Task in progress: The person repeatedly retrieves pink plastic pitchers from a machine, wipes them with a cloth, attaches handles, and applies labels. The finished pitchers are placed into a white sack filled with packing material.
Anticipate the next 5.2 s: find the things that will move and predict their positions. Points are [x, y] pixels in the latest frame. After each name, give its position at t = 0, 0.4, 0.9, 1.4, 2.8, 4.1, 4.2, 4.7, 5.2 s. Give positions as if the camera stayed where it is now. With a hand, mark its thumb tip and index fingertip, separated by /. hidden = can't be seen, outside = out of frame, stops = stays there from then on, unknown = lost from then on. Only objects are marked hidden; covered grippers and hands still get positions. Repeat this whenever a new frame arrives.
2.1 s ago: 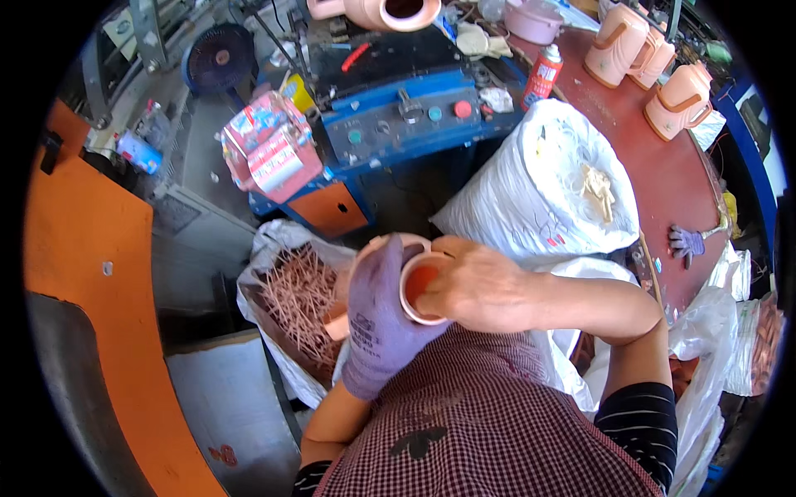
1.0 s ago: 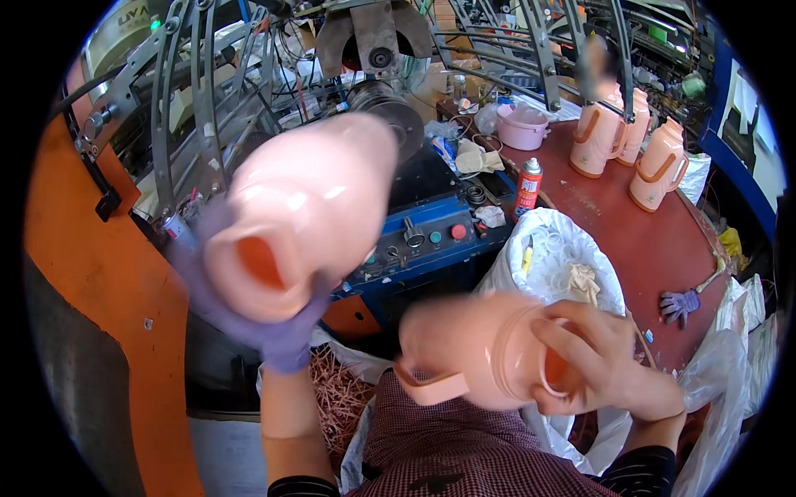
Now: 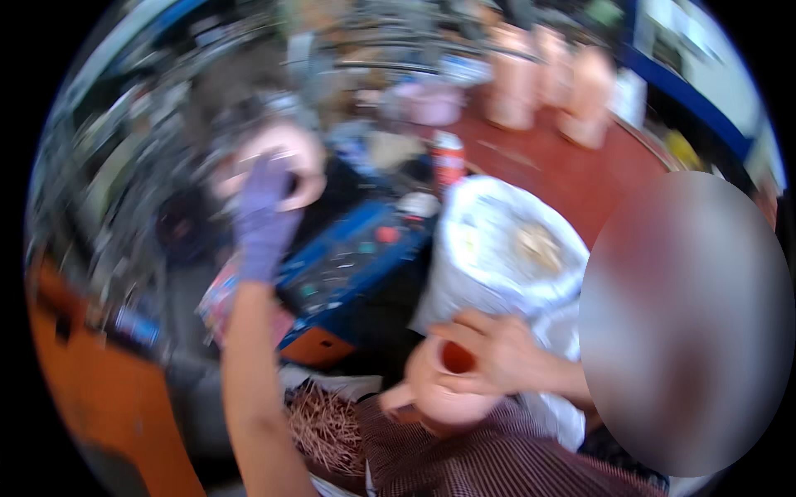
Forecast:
pink plastic pitcher: [445, 383] [536, 402] [400, 414] [365, 453] [373, 419] [377, 413] [397, 407] [427, 419] [420, 425]
pink plastic pitcher: [281, 162] [257, 171] stops
orange pitcher base ring: hidden hidden hidden [632, 303] [423, 353] [466, 397] [475, 394] hidden hidden
orange U-shaped handle: hidden hidden hidden hidden hidden hidden hidden [566, 298] [367, 389]
left hand: [289, 190]/[289, 161] [412, 327]/[400, 256] [387, 419]/[356, 346] [353, 428]/[317, 383] [330, 460]/[332, 444] [259, 410]/[265, 393] [298, 408]/[284, 388] [392, 427]/[323, 378] [392, 418]/[328, 374]
right hand: [441, 378]/[442, 329] [490, 387]/[494, 335] [677, 324]/[676, 323] [565, 323]/[561, 318] [450, 398]/[436, 342] [565, 379]/[567, 380] [563, 396]/[566, 394] [570, 329]/[565, 304] [424, 372]/[424, 351]

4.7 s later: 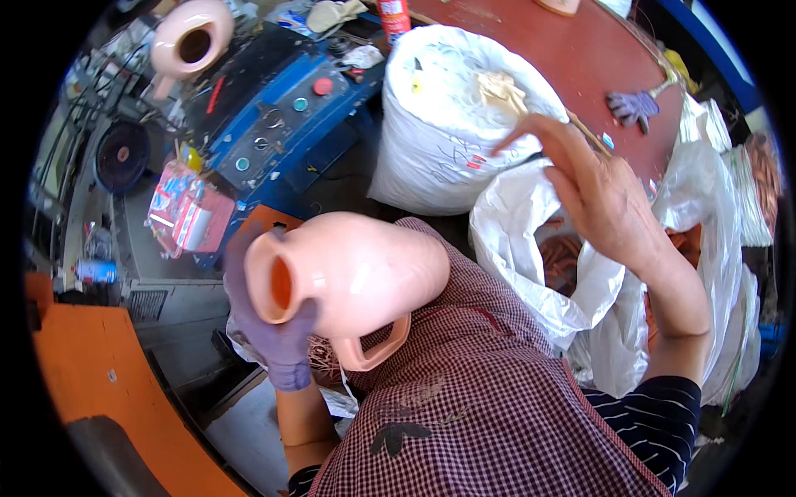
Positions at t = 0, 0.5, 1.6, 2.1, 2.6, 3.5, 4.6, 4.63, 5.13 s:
pink plastic pitcher: [354, 276] [347, 280] [391, 297] [342, 291] [295, 287] [337, 151] outside outside outside
pink plastic pitcher: [296, 455] [296, 455] [296, 455] [296, 455] [296, 455] [296, 455] [296, 455] [291, 464] [277, 455]
orange pitcher base ring: hidden hidden hidden hidden [412, 219] hidden hidden hidden [493, 1]
orange U-shaped handle: [545, 129] [284, 241] [346, 124] [299, 130] [228, 240] [413, 77] hidden hidden hidden
left hand: [317, 292]/[246, 238] [319, 279]/[252, 233] [348, 243]/[367, 215] [389, 322]/[284, 214] [184, 351]/[177, 323] [252, 238]/[105, 154] [326, 423]/[312, 435] [328, 430]/[310, 445] [328, 451]/[291, 458]
right hand: [552, 172]/[545, 136] [350, 209]/[355, 186] [472, 159]/[479, 193] [405, 154]/[377, 198] [428, 160]/[410, 157] [407, 313]/[409, 266] outside outside [350, 89]/[339, 81]

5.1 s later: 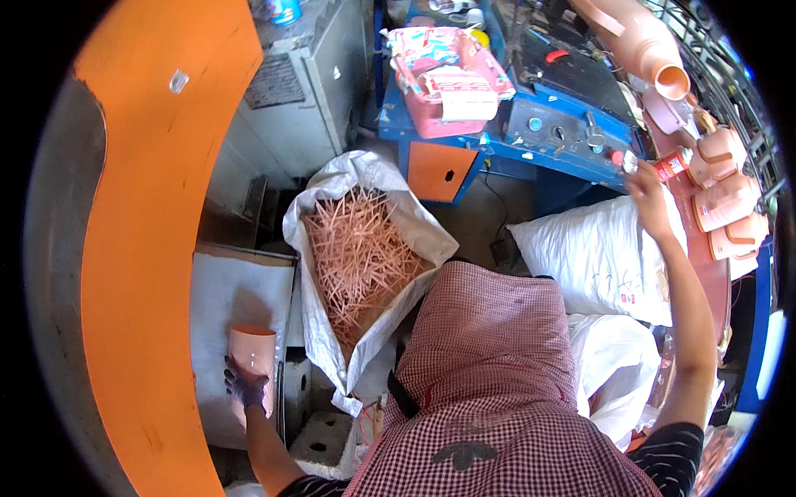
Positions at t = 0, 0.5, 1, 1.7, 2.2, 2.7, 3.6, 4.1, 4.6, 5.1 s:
pink plastic pitcher: [252, 369] [427, 284] [480, 285] [501, 264] [566, 281] [578, 290] [619, 333] [694, 368] [738, 366] [538, 276]
thin pink plastic sprue: hidden hidden hidden hidden hidden hidden [376, 145] [528, 246] [567, 335] hidden
left hand: [267, 382]/[224, 357] [348, 357]/[326, 267] [445, 311]/[440, 259] [419, 298]/[410, 248] [446, 304]/[427, 247] [449, 309]/[436, 248] [368, 192]/[393, 154] [527, 324]/[522, 179] [528, 392]/[549, 271] [392, 249]/[193, 139]
right hand: [635, 187]/[633, 173] [477, 108]/[470, 101] [444, 122]/[446, 97] [452, 128]/[453, 125] [521, 249]/[524, 250] [517, 256]/[527, 252] [549, 340]/[541, 326] [582, 354]/[584, 333] [563, 400]/[564, 376] [650, 246]/[650, 246]

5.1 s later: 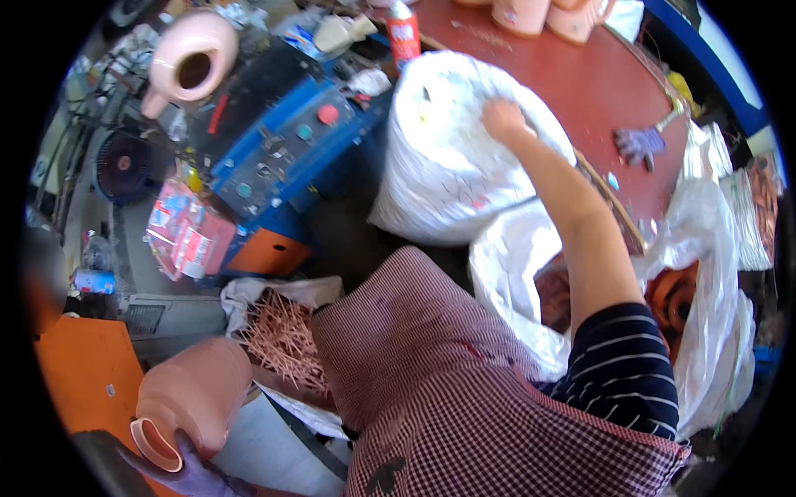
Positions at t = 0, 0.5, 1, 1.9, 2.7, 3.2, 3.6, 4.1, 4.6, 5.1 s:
pink plastic pitcher: [193, 60] [193, 60] [193, 60] [193, 60] [318, 319] [392, 292] [401, 306] [457, 299] [451, 306] [345, 268]
pink plastic pitcher: [193, 398] [334, 308] [315, 329] [297, 326] [79, 233] [179, 47] [184, 45] [193, 49] [196, 65] [196, 65]
left hand: [164, 420]/[119, 435] [365, 317]/[302, 277] [378, 329]/[319, 295] [340, 339]/[281, 301] [127, 277]/[55, 322] [219, 74]/[203, 47] [220, 80]/[205, 46] [213, 86]/[187, 45] [375, 322]/[365, 205] [234, 270]/[229, 249]
right hand: [485, 113]/[489, 112] [410, 174]/[403, 163] [362, 341]/[340, 339] [261, 264]/[236, 258] [380, 316]/[338, 264] [406, 285]/[396, 235] [394, 299]/[384, 242] [396, 274]/[411, 226] [666, 273]/[666, 273] [664, 270]/[674, 247]

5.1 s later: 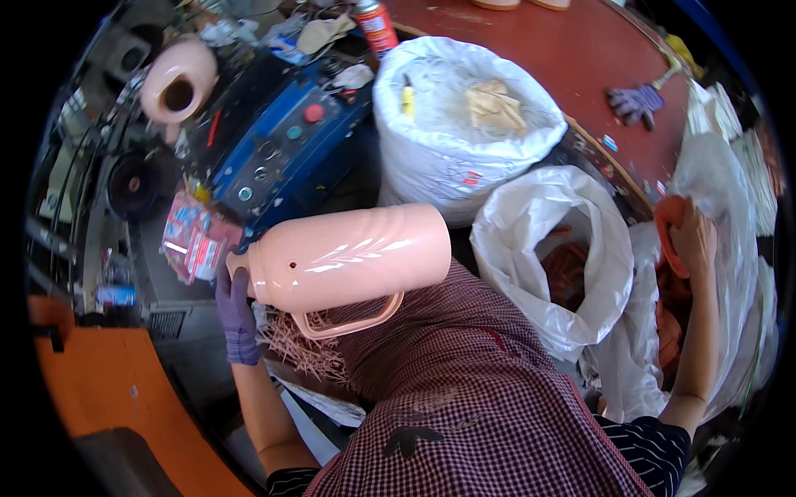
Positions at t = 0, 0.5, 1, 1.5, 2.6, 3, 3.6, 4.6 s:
pink plastic pitcher: [342, 258] [296, 295] [311, 320] [313, 306] [353, 311] [321, 313] [265, 438] [296, 374]
orange pitcher base ring: [672, 234] [453, 336] [343, 226] [390, 191] [456, 292] [427, 288] hidden hidden
orange U-shaped handle: hidden hidden hidden hidden hidden [570, 193] [229, 233] [213, 240]
left hand: [237, 270]/[233, 252] [284, 359]/[258, 350] [313, 378]/[299, 362] [263, 385]/[256, 368] [257, 337]/[222, 271] [235, 345]/[198, 292] [355, 444]/[315, 367] [311, 355]/[234, 327]
right hand: [676, 233]/[684, 207] [457, 344]/[445, 327] [364, 248]/[362, 217] [406, 198]/[402, 201] [555, 265]/[552, 269] [567, 269]/[563, 264] [310, 198]/[268, 171] [331, 197]/[347, 225]

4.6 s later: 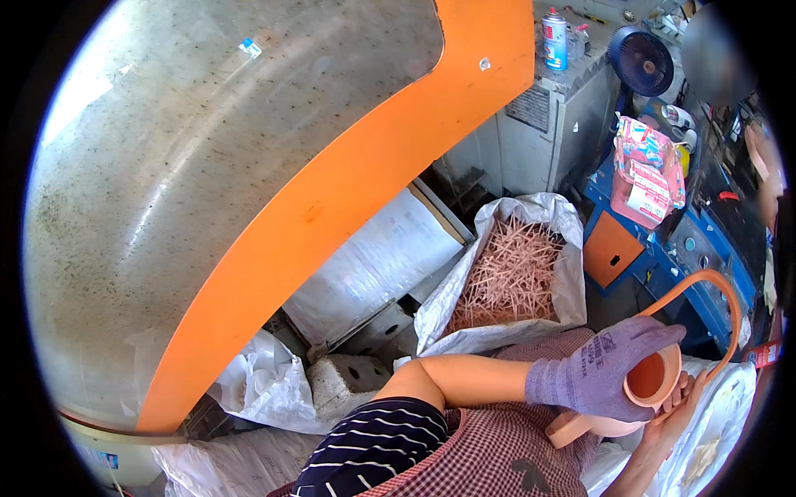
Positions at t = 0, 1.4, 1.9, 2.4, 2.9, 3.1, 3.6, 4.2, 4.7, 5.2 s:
pink plastic pitcher: [622, 391] [679, 431] [665, 440] [711, 426] hidden hidden hidden hidden hidden hidden
pink plastic pitcher: hidden hidden [403, 273] [403, 273] [403, 273] [403, 273] [403, 273] [373, 237] [431, 242] [548, 260]
orange U-shaped handle: [711, 277] [712, 337] [716, 342] hidden hidden hidden hidden hidden hidden hidden
left hand: [643, 414]/[674, 329] [657, 369]/[670, 366] [665, 347]/[663, 365] [748, 298]/[754, 330] [610, 315]/[607, 313] [508, 292]/[505, 294] [400, 316]/[395, 319] [355, 269]/[346, 256] [373, 243]/[375, 244] [492, 274]/[509, 274]
right hand: [707, 379]/[689, 396] [694, 422]/[673, 424] [688, 417]/[670, 414] [646, 470]/[666, 458] unknown

